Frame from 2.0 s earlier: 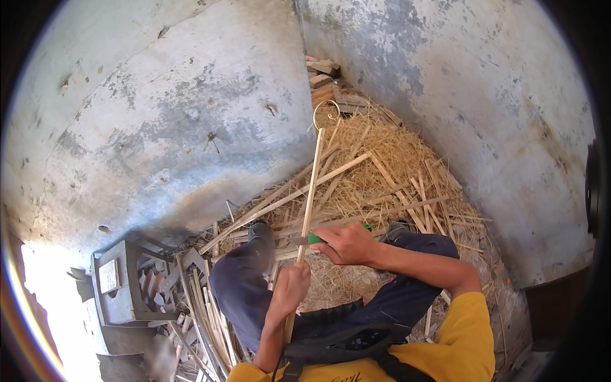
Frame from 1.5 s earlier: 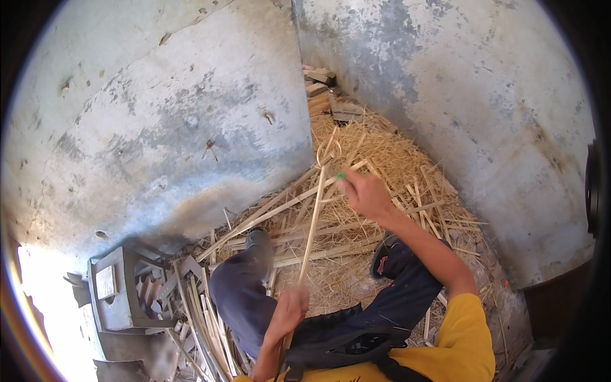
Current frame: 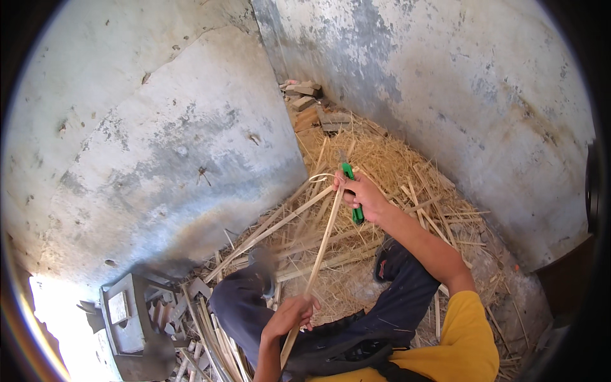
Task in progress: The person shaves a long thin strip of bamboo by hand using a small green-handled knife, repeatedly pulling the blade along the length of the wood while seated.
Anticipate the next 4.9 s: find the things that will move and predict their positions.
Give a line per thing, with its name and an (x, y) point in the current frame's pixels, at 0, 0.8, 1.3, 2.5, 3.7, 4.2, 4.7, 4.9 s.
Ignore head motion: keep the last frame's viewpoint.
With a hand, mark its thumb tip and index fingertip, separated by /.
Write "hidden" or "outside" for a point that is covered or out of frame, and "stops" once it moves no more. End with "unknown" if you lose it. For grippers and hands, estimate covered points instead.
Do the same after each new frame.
long bamboo strip: (316, 267) (217, 285) (166, 256) (244, 152) (242, 160) (323, 181) (322, 197) (319, 198)
green-handled knife: (352, 188) (390, 136) (337, 213) (333, 262) (329, 265) (379, 200) (354, 207) (353, 200)
left hand: (308, 294)/(317, 307) (226, 280)/(225, 283) (230, 249)/(219, 247) (281, 223)/(280, 211) (278, 230)/(274, 216) (300, 309)/(307, 297) (281, 295)/(276, 289) (285, 286)/(289, 286)
right hand: (337, 176)/(337, 183) (372, 138)/(373, 134) (322, 221)/(323, 210) (315, 278)/(308, 264) (314, 275)/(314, 267) (359, 187)/(342, 165) (324, 206)/(322, 195) (329, 195)/(325, 194)

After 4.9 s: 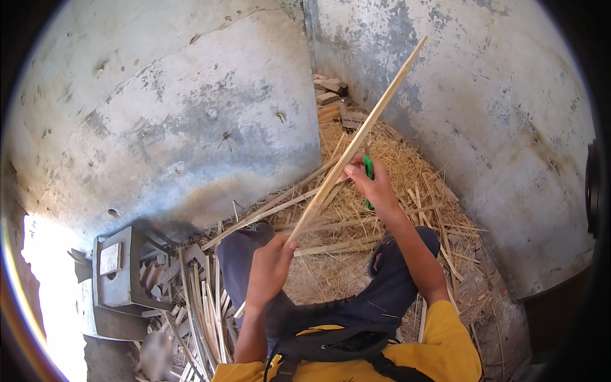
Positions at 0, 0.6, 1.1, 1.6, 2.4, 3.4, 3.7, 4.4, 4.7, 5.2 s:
long bamboo strip: (339, 167) (336, 156) (335, 158) (333, 163) (332, 161) (322, 156) (322, 156) (324, 163) (339, 181) (340, 186)
green-handled knife: (368, 175) (329, 222) (328, 221) (358, 180) (325, 223) (319, 224) (328, 217) (327, 215) (371, 165) (386, 150)
left hand: (293, 243)/(295, 246) (299, 234)/(306, 231) (300, 237)/(306, 236) (296, 248)/(302, 246) (297, 246)/(302, 239) (289, 246)/(295, 239) (291, 247)/(293, 239) (292, 249)/(294, 240) (293, 271)/(296, 262) (284, 282)/(284, 273)
right hand: (348, 166)/(345, 166) (319, 231)/(324, 218) (317, 229)/(325, 216) (350, 184)/(355, 183) (317, 231)/(322, 217) (310, 232)/(310, 223) (318, 227)/(321, 213) (316, 222)/(321, 209) (363, 161)/(364, 159) (379, 145)/(379, 148)

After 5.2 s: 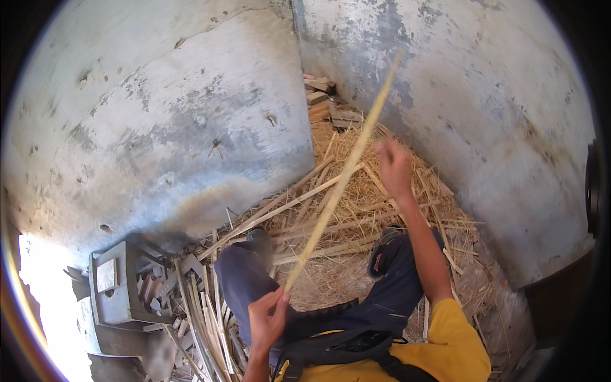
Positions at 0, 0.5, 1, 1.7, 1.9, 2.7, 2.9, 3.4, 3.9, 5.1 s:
long bamboo strip: (338, 191) (323, 178) (332, 184) (301, 173) (308, 165) (323, 161) (322, 160) (315, 163) (313, 162) (322, 208)
green-handled knife: (383, 151) (385, 157) (365, 170) (376, 161) (349, 175) (329, 224) (326, 234) (321, 236) (326, 231) (362, 149)
left hand: (287, 293)/(287, 284) (275, 299)/(290, 303) (282, 284)/(280, 272) (292, 263)/(286, 263) (302, 260)/(293, 259) (299, 246)/(307, 258) (311, 253)/(315, 247) (315, 254)/(311, 241) (313, 256)/(308, 246) (308, 307)/(300, 312)
right hand: (376, 146)/(375, 148) (377, 135)/(364, 131) (344, 154)/(339, 149) (364, 167)/(373, 159) (339, 185)/(338, 179) (321, 235)/(322, 222) (317, 248)/(319, 232) (312, 248)/(313, 229) (311, 239)/(315, 224) (352, 148)/(356, 147)

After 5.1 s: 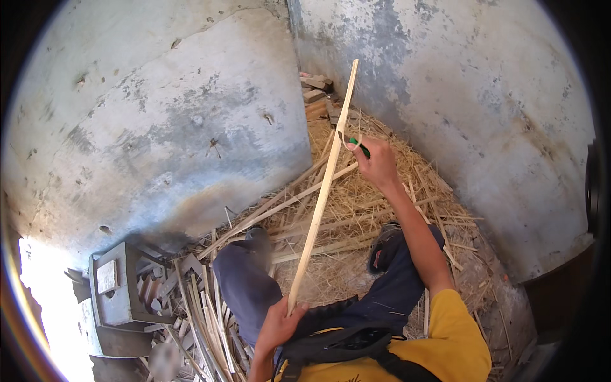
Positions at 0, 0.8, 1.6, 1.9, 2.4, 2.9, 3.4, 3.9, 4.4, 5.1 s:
long bamboo strip: (320, 205) (310, 185) (330, 195) (335, 197) (301, 190) (315, 161) (314, 159) (308, 159) (306, 170) (308, 187)
green-handled knife: (359, 146) (374, 161) (375, 141) (386, 146) (375, 153) (326, 219) (319, 234) (319, 231) (320, 214) (356, 164)
left hand: (307, 304)/(299, 309) (291, 280)/(290, 287) (300, 290)/(297, 296) (295, 293)/(293, 307) (286, 280)/(286, 293) (311, 256)/(306, 245) (314, 251)/(306, 240) (315, 257)/(310, 247) (313, 268)/(299, 275) (293, 277)/(293, 285)
right hand: (349, 144)/(353, 144) (354, 155)/(355, 150) (364, 137)/(362, 135) (371, 134)/(364, 132) (368, 152)/(372, 139) (318, 230)/(321, 218) (313, 245)/(310, 230) (310, 242)/(309, 225) (314, 220)/(314, 207) (352, 165)/(350, 169)

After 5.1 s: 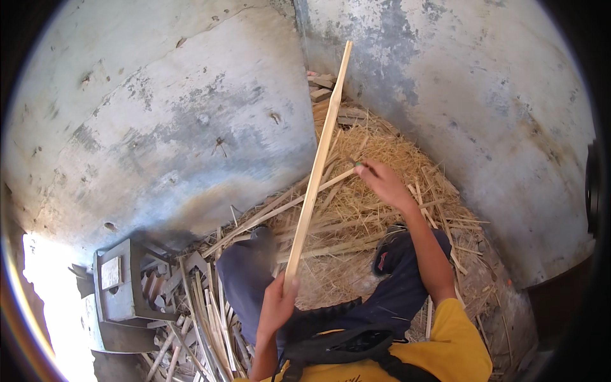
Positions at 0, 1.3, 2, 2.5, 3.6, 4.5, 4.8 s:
long bamboo strip: (313, 189) (310, 162) (318, 192) (320, 209) (362, 153) (330, 149) (323, 151)
green-handled knife: (363, 166) (319, 236) (343, 176) (358, 144) (393, 133) (334, 201) (334, 198)
left hand: (297, 278)/(296, 287) (318, 259)/(309, 248) (318, 290)/(304, 292) (310, 311)/(298, 314) (341, 194)/(343, 214) (337, 225)/(313, 226) (335, 218)/(313, 222)
right hand: (358, 167)/(357, 171) (311, 246)/(310, 231) (340, 180)/(340, 173) (353, 147)/(353, 147) (387, 109)/(373, 108) (326, 210)/(326, 196) (327, 208)/(327, 194)

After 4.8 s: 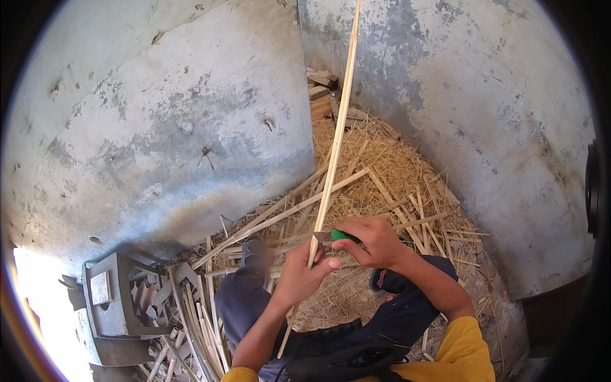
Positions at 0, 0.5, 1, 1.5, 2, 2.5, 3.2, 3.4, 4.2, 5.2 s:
long bamboo strip: (330, 177) (327, 176) (327, 176) (327, 170) (333, 185) (332, 200) (336, 219) (337, 218) (341, 166) (365, 190)
green-handled knife: (342, 235) (338, 233) (338, 230) (336, 226) (354, 196) (367, 170) (384, 147) (390, 148) (393, 177) (433, 147)
left hand: (343, 259)/(316, 261) (341, 253)/(323, 250) (342, 255)/(321, 240) (339, 256)/(318, 243) (340, 263)/(312, 272) (330, 278)/(306, 285) (327, 311)/(303, 318) (321, 305)/(306, 308) (335, 239)/(321, 240) (333, 277)/(324, 270)
right hand: (334, 248)/(334, 229) (330, 244)/(330, 225) (331, 240)/(331, 222) (332, 234)/(332, 216) (348, 201)/(350, 187) (362, 173)/(363, 162) (375, 146)/(377, 144) (379, 144)/(374, 146) (379, 170)/(374, 162) (425, 124)/(419, 111)

